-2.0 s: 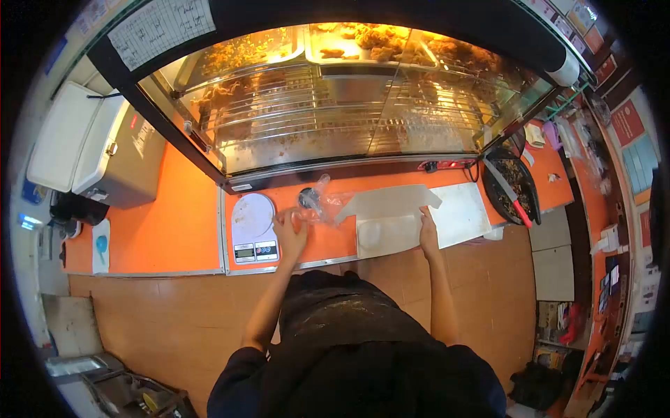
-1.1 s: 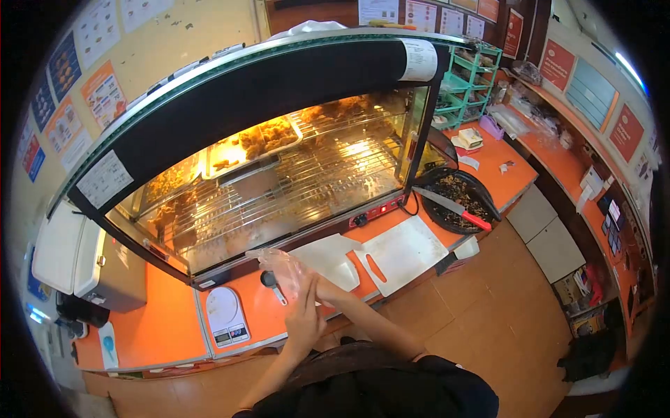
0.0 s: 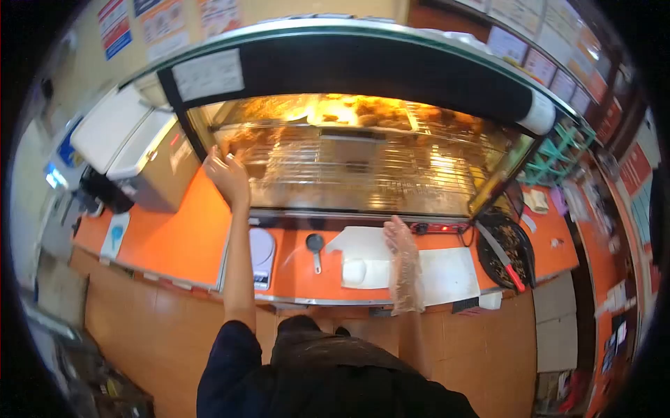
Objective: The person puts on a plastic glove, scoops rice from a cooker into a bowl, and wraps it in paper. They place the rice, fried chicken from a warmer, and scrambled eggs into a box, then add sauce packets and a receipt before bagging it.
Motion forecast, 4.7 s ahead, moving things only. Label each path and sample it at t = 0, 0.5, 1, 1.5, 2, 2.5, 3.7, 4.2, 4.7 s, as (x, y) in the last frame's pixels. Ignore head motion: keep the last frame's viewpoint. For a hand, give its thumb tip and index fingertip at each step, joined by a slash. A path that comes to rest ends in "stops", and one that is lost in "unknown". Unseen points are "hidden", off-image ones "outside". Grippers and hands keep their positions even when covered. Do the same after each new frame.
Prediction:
clear plastic glove: (403, 266) (288, 252) (275, 172) (279, 156) (300, 216) (389, 271) (417, 229) (310, 219) (207, 166)
sliding glass warmer door: (288, 162) (304, 162) (378, 158) (373, 159) (373, 159) (373, 159) (373, 159) (373, 159) (314, 159)
fried chicken piece: hidden hidden hidden hidden (298, 204) (374, 271) hidden (380, 272) (380, 272)
left hand: (227, 156)/(213, 148) (257, 155)/(255, 150) (318, 169)/(317, 150) (262, 211)/(261, 201) (252, 240)/(253, 236) (329, 259)/(332, 253) (379, 307)/(388, 273) (290, 225)/(315, 212) (216, 168)/(215, 151)
right hand: (399, 223)/(392, 218) (272, 241)/(268, 230) (267, 193)/(276, 180) (277, 167)/(292, 157) (284, 205)/(304, 191) (375, 278)/(376, 262) (411, 205)/(438, 198) (301, 217)/(319, 192) (261, 194)/(272, 172)

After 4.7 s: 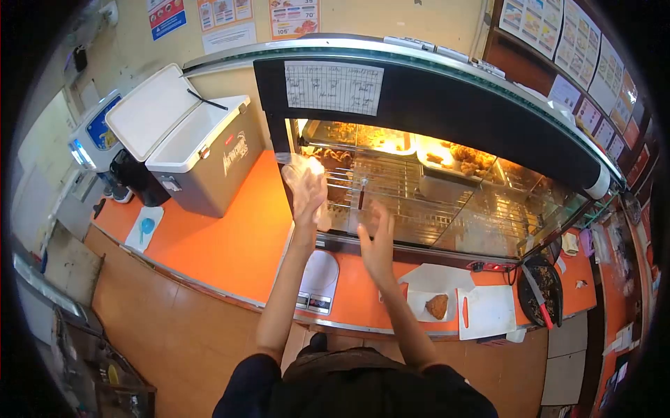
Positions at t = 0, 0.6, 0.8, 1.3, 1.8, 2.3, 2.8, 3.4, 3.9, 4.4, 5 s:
white paper meal box: (432, 294) (432, 294) (432, 294) (429, 298) (522, 327) (575, 357) (589, 300) (577, 280) stops
sliding glass warmer door: (403, 193) (362, 182) (362, 182) (362, 182) (362, 182) hidden hidden hidden hidden hidden hidden
fried chicken piece: (438, 306) (438, 306) (438, 306) (438, 306) (515, 341) (566, 369) (585, 311) (574, 287) stops
printed order receipt: hidden hidden hidden hidden hidden (600, 256) (568, 298) (566, 307) stops
brown sauce packet: hidden hidden hidden hidden hidden hidden hidden hidden (619, 191) (618, 194) (574, 274)
left hand: (318, 195)/(311, 173) (304, 228)/(301, 227) (328, 264)/(327, 274) (401, 300)/(399, 283) (568, 233)/(569, 211) (600, 264)/(603, 254) (570, 310)/(570, 302) (573, 323)/(570, 326) (582, 293)/(582, 294) (580, 290)/(580, 289) (573, 296)/(574, 294)
right hand: (361, 229)/(374, 207) (309, 232)/(317, 201) (366, 243)/(369, 229) (447, 291)/(446, 286) (532, 335)/(530, 333) (578, 370)/(576, 371) (593, 306)/(590, 306) (586, 283)/(585, 284) (614, 214)/(619, 207) (622, 194)/(620, 193) (581, 273)/(579, 272)

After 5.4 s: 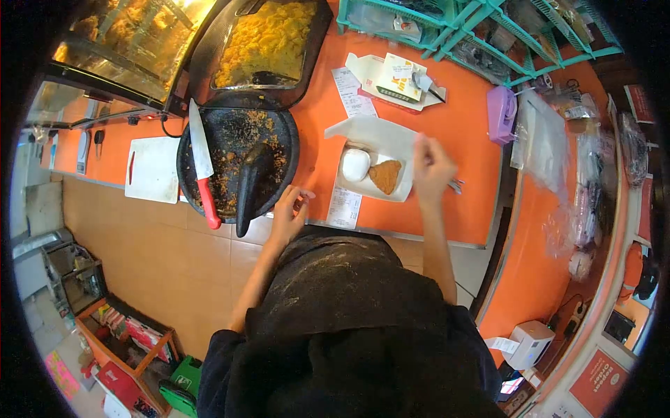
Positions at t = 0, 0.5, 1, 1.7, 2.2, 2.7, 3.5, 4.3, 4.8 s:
green sauce packet: hidden hidden (479, 65) (355, 156) stops
chafing dish lid with window: (262, 47) (262, 47) (262, 47) (262, 47) outside outside outside outside outside
small black serving scoop: hidden hidden hidden hidden (280, 76) (266, 66) (251, 79) (241, 71) (270, 77)
left hand: (305, 201)/(310, 196) (320, 187)/(322, 183) (329, 202)/(331, 197) (231, 103)/(237, 104) (196, 14)/(215, 15) outside outside outside outside
right hand: (419, 140)/(421, 145) (482, 72)/(486, 67) (480, 54)/(481, 56) (377, 151)/(386, 143) (272, 79)/(279, 73) (264, 66)/(272, 57) (256, 79)/(250, 70) (251, 71)/(237, 65) (277, 74)/(268, 70)

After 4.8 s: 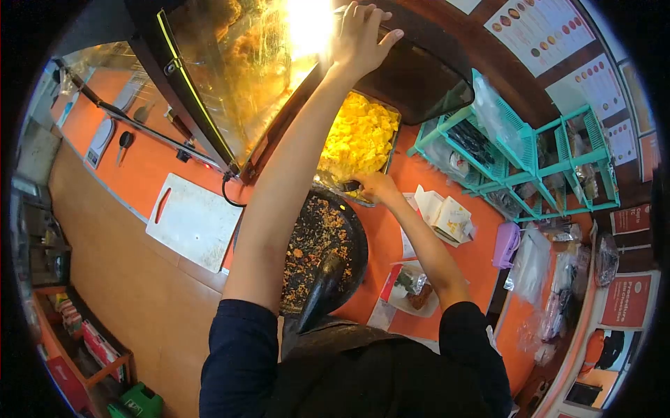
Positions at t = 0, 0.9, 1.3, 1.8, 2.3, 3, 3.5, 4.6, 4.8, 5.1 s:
chafing dish lid with window: (417, 65) (414, 64) (400, 69) (395, 65) (390, 75) (400, 74) (397, 78) (381, 108) (352, 131) (350, 143)
small black serving scoop: (351, 186) (362, 180) (395, 193) (429, 281) (394, 205) (359, 188) stops
left hand: (397, 32)/(374, 3) (400, 34)/(384, 12) (395, 35)/(379, 13) (385, 24)/(374, 5) (382, 30)/(370, 9) (395, 31)/(385, 9) (392, 37)/(377, 14) (340, 135)/(327, 122) (333, 168)/(314, 160) (324, 199)/(301, 198)
right hand: (362, 188)/(352, 178) (370, 175)/(368, 181) (412, 194)/(411, 202) (433, 296)/(439, 287) (407, 224)/(411, 208) (361, 219)/(363, 216) (416, 257)/(418, 252) (417, 289)/(421, 287) (411, 288)/(415, 290) (427, 294)/(434, 292)

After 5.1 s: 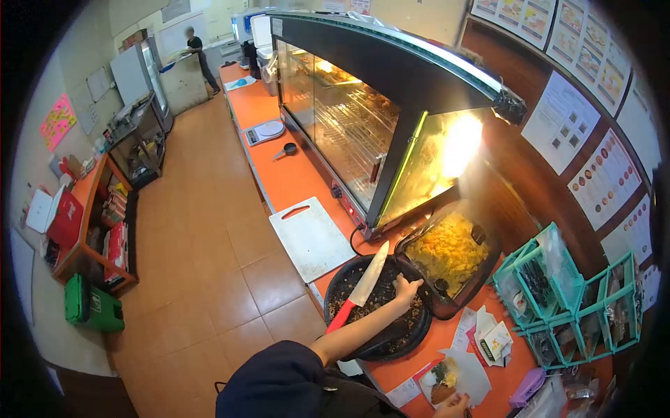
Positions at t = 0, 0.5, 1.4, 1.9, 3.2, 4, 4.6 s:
white paper meal box: (450, 380) (450, 380) (450, 380) (450, 380) (450, 380) (433, 394) (420, 378)
printed order receipt: (403, 393) (406, 396) outside outside stops
left hand: (419, 277)/(401, 271) (405, 395)/(412, 382) outside outside outside outside (410, 391)/(404, 389)
right hand: (450, 390)/(456, 391) (461, 413)/(474, 407) outside outside outside outside/(464, 408) (453, 393)/(453, 393)

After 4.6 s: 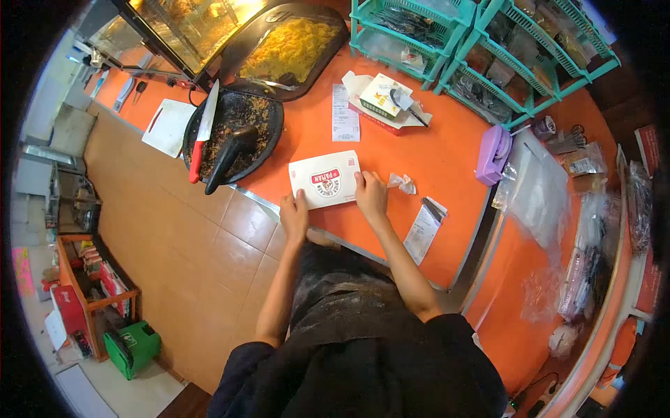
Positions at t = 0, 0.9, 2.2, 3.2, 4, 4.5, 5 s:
white paper meal box: (326, 180) (328, 181) (364, 207) (357, 193) (345, 193) stops
clear plastic carry bag: (541, 294) (541, 294) (541, 294) (541, 294) (525, 288) (463, 203) (378, 172)
left hand: (301, 194)/(300, 196) (296, 164)/(295, 162) (375, 229)/(378, 188) (360, 224)/(371, 186) (470, 268)/(493, 256) (434, 179)/(465, 156) (350, 176)/(352, 132)
right hand: (356, 175)/(362, 177) (349, 156)/(352, 153) (445, 193)/(442, 192) (532, 215)/(537, 216) (542, 309)/(546, 294) (500, 229)/(507, 209) (411, 182)/(416, 167)

